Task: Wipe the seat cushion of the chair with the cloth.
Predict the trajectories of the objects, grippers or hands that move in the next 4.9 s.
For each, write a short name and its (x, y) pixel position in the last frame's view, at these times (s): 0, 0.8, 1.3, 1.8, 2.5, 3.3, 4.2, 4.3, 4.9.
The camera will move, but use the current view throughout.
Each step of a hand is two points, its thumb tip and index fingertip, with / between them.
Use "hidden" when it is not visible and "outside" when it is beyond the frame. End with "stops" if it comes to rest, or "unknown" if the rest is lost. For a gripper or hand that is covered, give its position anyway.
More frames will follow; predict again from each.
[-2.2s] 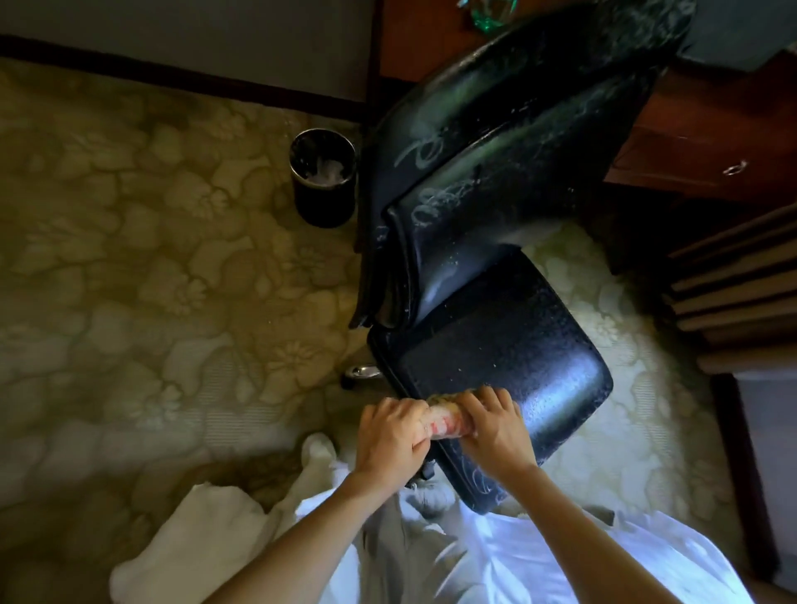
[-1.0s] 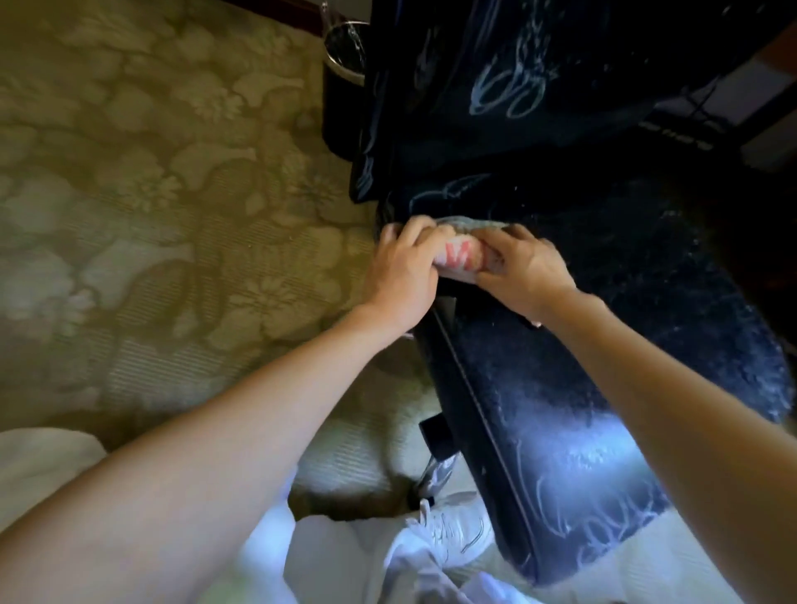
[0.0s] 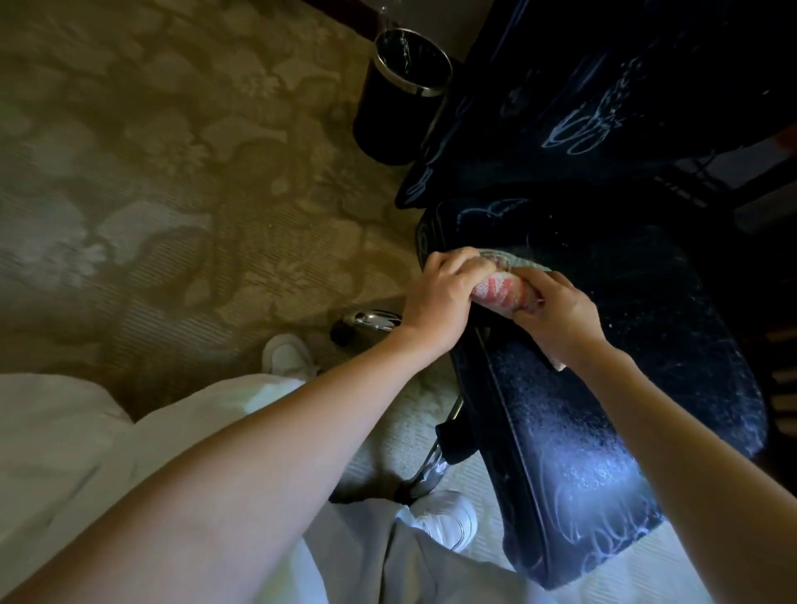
white cloth with red stripes: (503, 286) (505, 288) (502, 285) (497, 278) (448, 240) (479, 352) (455, 310) (465, 330) (487, 360)
left hand: (452, 294)/(486, 267) (463, 290)/(486, 263) (455, 281)/(488, 257) (450, 277)/(484, 249) (423, 262)/(428, 235) (454, 370)/(456, 348) (444, 329)/(439, 314) (452, 346)/(445, 333) (455, 357)/(456, 347)
right hand: (511, 312)/(515, 267) (511, 312)/(507, 272) (513, 308)/(511, 267) (511, 303)/(509, 262) (469, 247)/(444, 215) (505, 365)/(480, 328) (470, 320)/(452, 291) (491, 342)/(462, 309) (508, 380)/(480, 345)

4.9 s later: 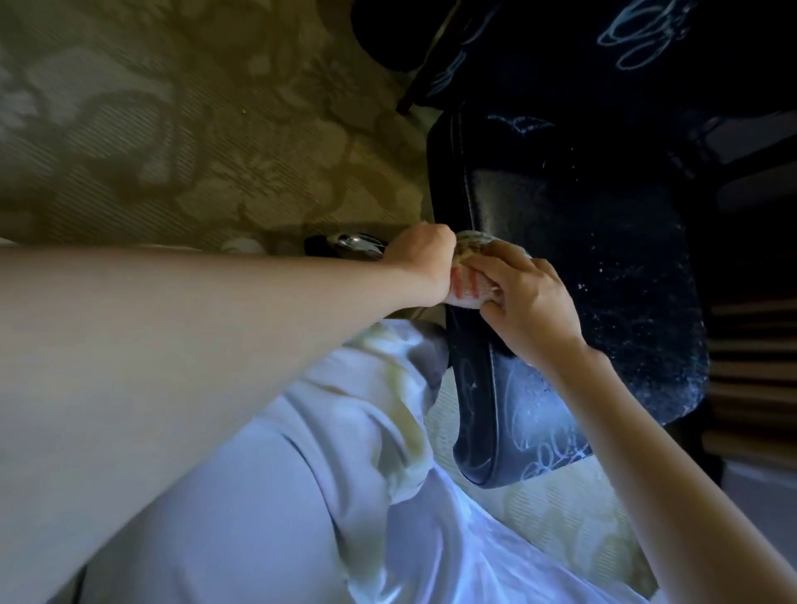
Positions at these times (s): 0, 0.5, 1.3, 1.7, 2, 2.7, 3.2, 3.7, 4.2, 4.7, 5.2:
white cloth with red stripes: (471, 274) (490, 377) (506, 353) (512, 431) (577, 516) (547, 510) (563, 406) (523, 512) (498, 497) (508, 492) (488, 478)
left hand: (438, 268)/(441, 257) (458, 371)/(461, 362) (482, 368)/(485, 343) (480, 433)/(497, 414) (562, 488)/(581, 488) (562, 497)/(566, 503) (518, 374)/(560, 368) (516, 497)/(510, 494) (469, 464)/(476, 469) (476, 468)/(485, 475) (447, 448)/(475, 457)
right hand: (489, 296)/(466, 257) (514, 418)/(486, 371) (531, 375)/(513, 334) (526, 476)/(523, 424) (563, 560)/(590, 521) (522, 520)/(549, 517) (552, 445)/(603, 415) (491, 524)/(528, 519) (482, 513)/(514, 503) (489, 514)/(514, 502) (475, 493)/(498, 489)

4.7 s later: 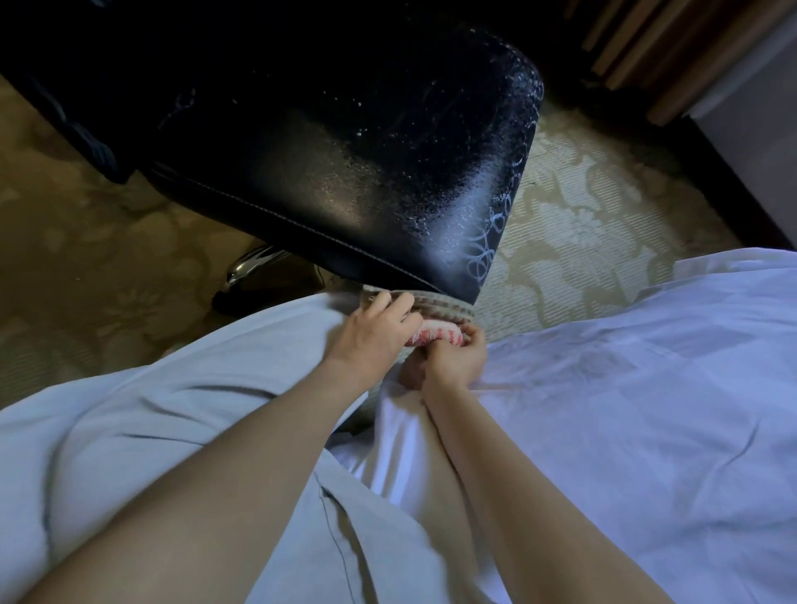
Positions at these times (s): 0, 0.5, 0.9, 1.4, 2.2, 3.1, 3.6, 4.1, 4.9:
white cloth with red stripes: (431, 325) (421, 330) (435, 276) (300, 216) outside (32, 132) (59, 153) (91, 186) (90, 186)
left hand: (388, 334)/(398, 333) (371, 341)/(392, 327) (381, 279)/(399, 268) (266, 246)/(270, 215) outside (11, 150)/outside (44, 181)/(29, 152) (80, 204)/(76, 190) (78, 196)/(68, 190)
right hand: (438, 351)/(447, 326) (426, 347)/(439, 329) (441, 302)/(458, 266) (328, 229)/(317, 192) (8, 123)/outside (58, 147)/(24, 84) (89, 169)/(59, 114) (108, 193)/(92, 151) (108, 194)/(94, 155)

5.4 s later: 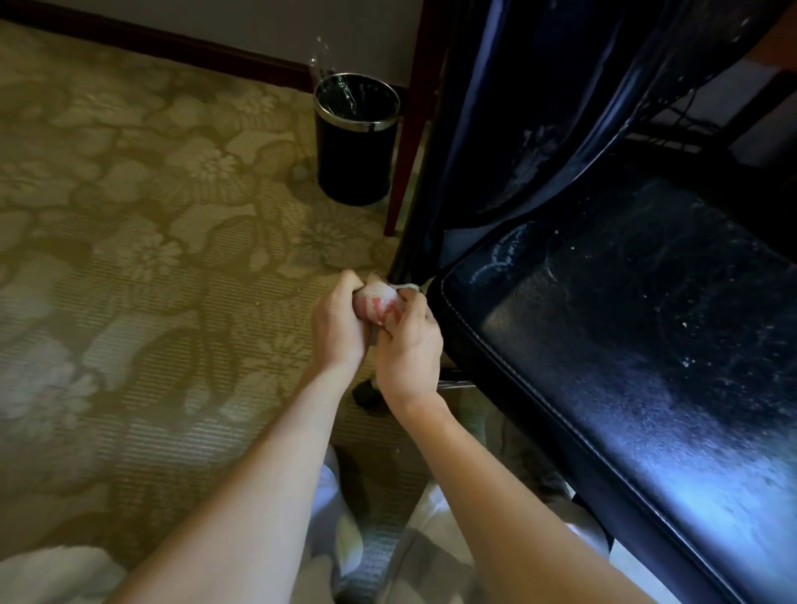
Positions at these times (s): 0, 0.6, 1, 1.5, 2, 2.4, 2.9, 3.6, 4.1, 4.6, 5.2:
white cloth with red stripes: (380, 303) outside outside (450, 203) hidden (440, 150) (434, 200) hidden outside (458, 307) (554, 350)
left hand: (370, 295)/(366, 307) outside (409, 22)/outside (396, 241)/(420, 167) unknown
right hand: (389, 319)/(398, 291) outside outside (511, 238)/(506, 188) unknown

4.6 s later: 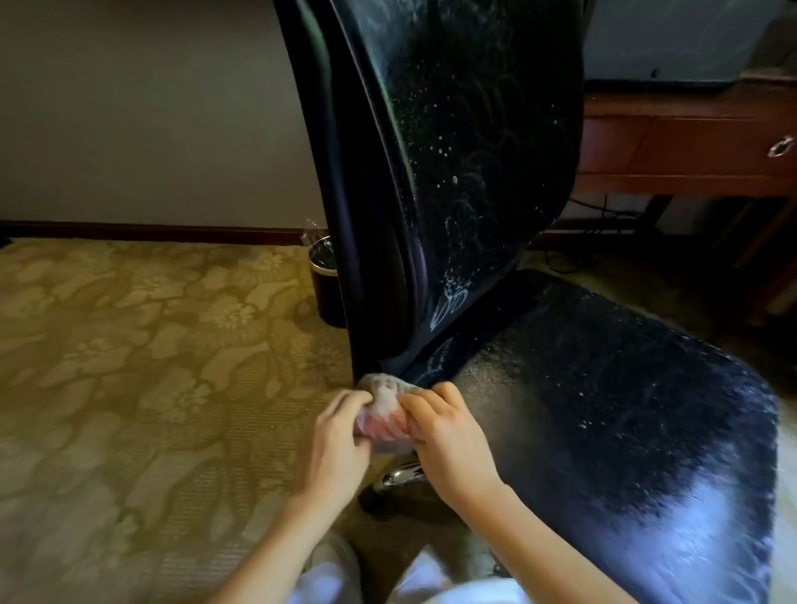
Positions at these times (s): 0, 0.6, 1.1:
white cloth with red stripes: (385, 411) (462, 431) (447, 439)
left hand: (358, 439)/(372, 400) (427, 443)/(444, 409) (414, 454)/(427, 433)
right hand: (412, 441)/(403, 414) (481, 456)/(468, 420) (472, 469)/(454, 432)

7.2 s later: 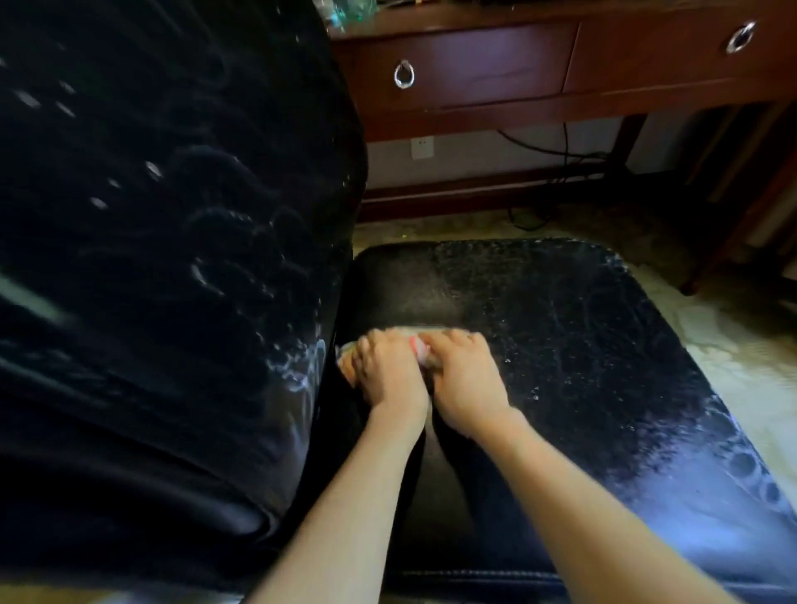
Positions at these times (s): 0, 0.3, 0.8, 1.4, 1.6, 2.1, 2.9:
white cloth with red stripes: hidden hidden (425, 476) (483, 476) (482, 370) (469, 240) (487, 442)

